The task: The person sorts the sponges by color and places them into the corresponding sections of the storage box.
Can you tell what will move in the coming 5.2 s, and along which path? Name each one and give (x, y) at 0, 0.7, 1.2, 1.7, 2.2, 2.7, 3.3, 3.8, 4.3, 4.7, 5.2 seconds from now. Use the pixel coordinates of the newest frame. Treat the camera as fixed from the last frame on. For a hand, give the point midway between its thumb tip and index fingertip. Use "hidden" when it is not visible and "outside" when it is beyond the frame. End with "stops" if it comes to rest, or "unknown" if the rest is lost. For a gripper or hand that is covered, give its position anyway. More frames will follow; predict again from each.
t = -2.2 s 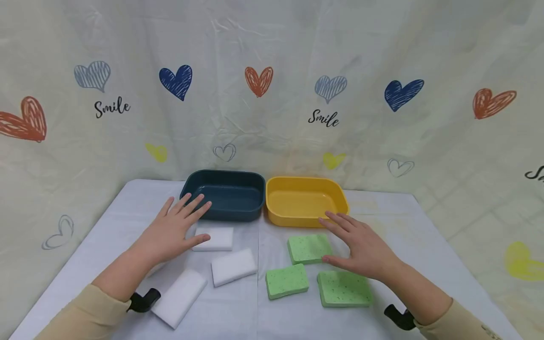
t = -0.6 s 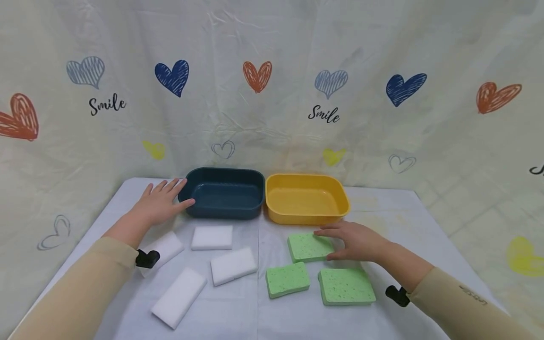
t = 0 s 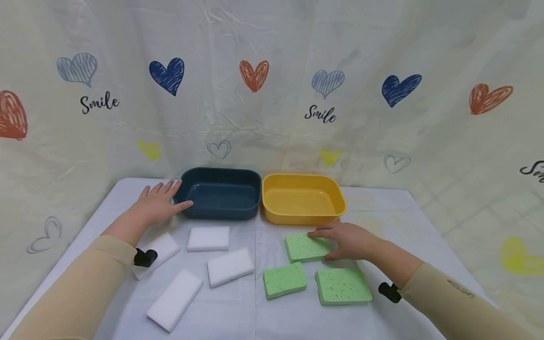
green sponge: (308, 246) (309, 246) (314, 234) (312, 227) (297, 220) (278, 209) (261, 199) (244, 191) (225, 192) (220, 194) (211, 193)
right hand: (324, 250) (325, 249) (331, 239) (329, 232) (315, 224) (295, 213) (276, 203) (259, 195) (239, 195) (232, 195) (224, 195)

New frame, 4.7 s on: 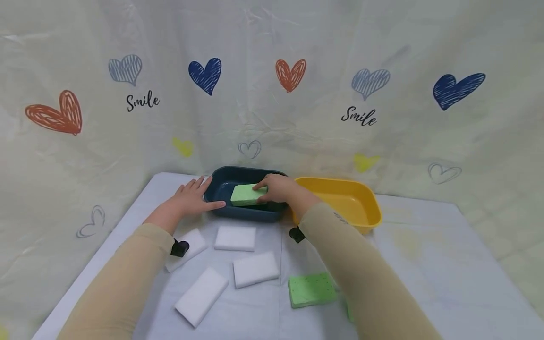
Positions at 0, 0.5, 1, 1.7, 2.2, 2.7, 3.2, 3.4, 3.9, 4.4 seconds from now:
green sponge: (312, 290) (312, 290) (312, 290) (312, 290) (312, 290) (312, 290) (312, 290) (312, 290) (314, 278) (320, 257)
right hand: (261, 196) (253, 196) (257, 191) (276, 195) (307, 218) (322, 263) (327, 293) (328, 294) (332, 283) (339, 263)

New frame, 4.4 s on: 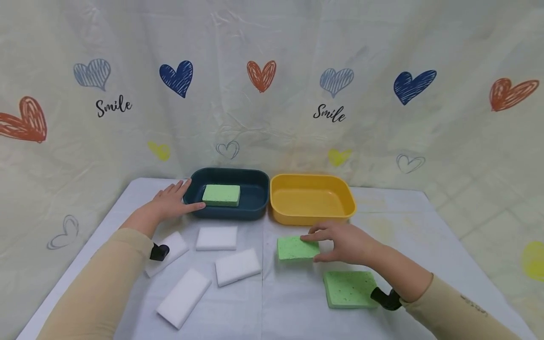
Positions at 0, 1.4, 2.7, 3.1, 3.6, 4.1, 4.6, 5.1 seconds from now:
green sponge: (298, 249) (265, 191) (247, 194) (244, 194) (245, 197) stops
right hand: (315, 253) (279, 193) (260, 195) (260, 196) (257, 194) (265, 195) (292, 217) (327, 252)

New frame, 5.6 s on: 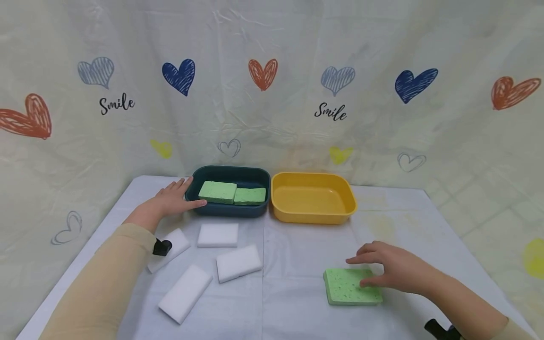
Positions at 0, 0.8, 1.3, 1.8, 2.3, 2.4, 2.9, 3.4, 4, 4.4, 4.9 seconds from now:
large green sponge: (353, 286) (352, 285) (349, 268) (325, 233) (291, 204) (283, 200) (249, 187) (232, 185) stops
right hand: (359, 276) (368, 290) (366, 271) (343, 238) (306, 210) (298, 205) (263, 191) (244, 189) (243, 189) (245, 186) (266, 185)

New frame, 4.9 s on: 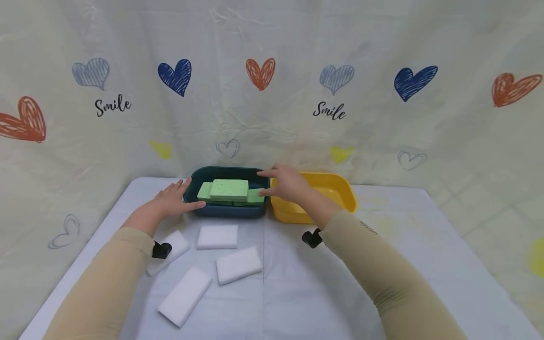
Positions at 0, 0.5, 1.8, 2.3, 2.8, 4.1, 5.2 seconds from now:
left hand: (203, 191) (203, 191) (203, 191) (203, 191) (207, 189) (211, 236) (212, 241)
right hand: (265, 186) (303, 187) (355, 201) stops

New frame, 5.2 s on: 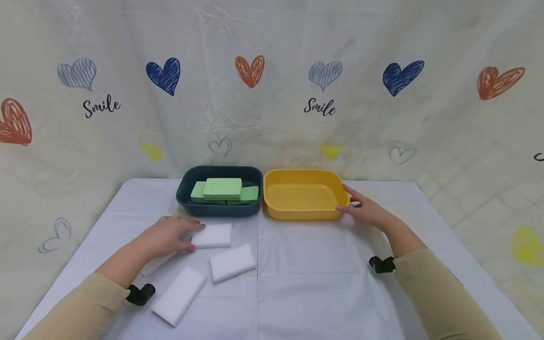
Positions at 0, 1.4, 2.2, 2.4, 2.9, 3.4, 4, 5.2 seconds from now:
white sponge: (212, 235) (227, 216) (263, 200) (268, 199) (281, 193) (290, 190) (291, 196) (286, 197)
left hand: (206, 240) (219, 221) (256, 205) (262, 203) (277, 197) (287, 192) (289, 195) (275, 191)

